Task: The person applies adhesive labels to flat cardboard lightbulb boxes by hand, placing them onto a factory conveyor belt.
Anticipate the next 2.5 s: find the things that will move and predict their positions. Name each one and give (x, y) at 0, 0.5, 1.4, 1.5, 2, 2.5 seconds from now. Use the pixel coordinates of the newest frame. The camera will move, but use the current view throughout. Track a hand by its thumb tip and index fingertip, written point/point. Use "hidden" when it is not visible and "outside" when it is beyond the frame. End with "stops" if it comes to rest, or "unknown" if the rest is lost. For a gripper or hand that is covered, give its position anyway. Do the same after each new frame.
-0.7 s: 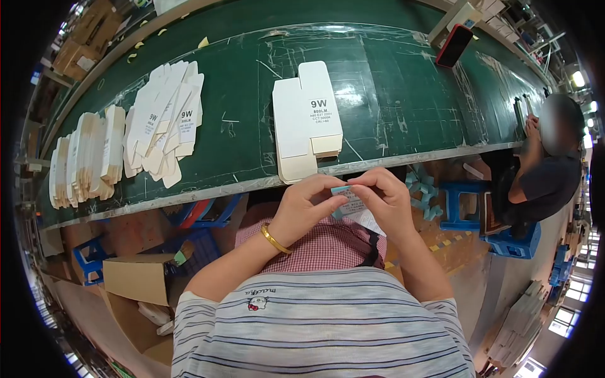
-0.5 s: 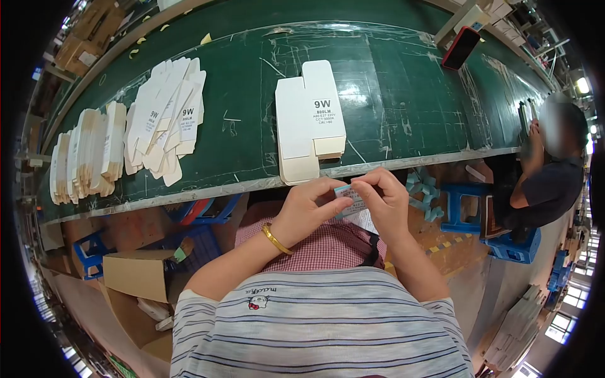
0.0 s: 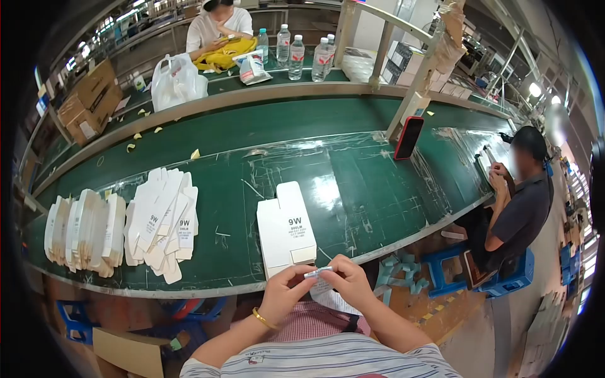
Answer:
strip of white adhesive labels on blue backing: (324, 288) (316, 281) (315, 284) (316, 286) (316, 286) (309, 278)
left hand: (313, 279)/(314, 267) (305, 275)/(306, 270) (305, 281)/(306, 273) (306, 283)/(307, 274) (306, 284)/(307, 278) (302, 279)/(298, 263)
right hand: (322, 274)/(329, 276) (316, 269)/(320, 272) (316, 277)/(314, 272) (316, 279)/(315, 275) (315, 282)/(317, 277) (310, 274)/(310, 272)

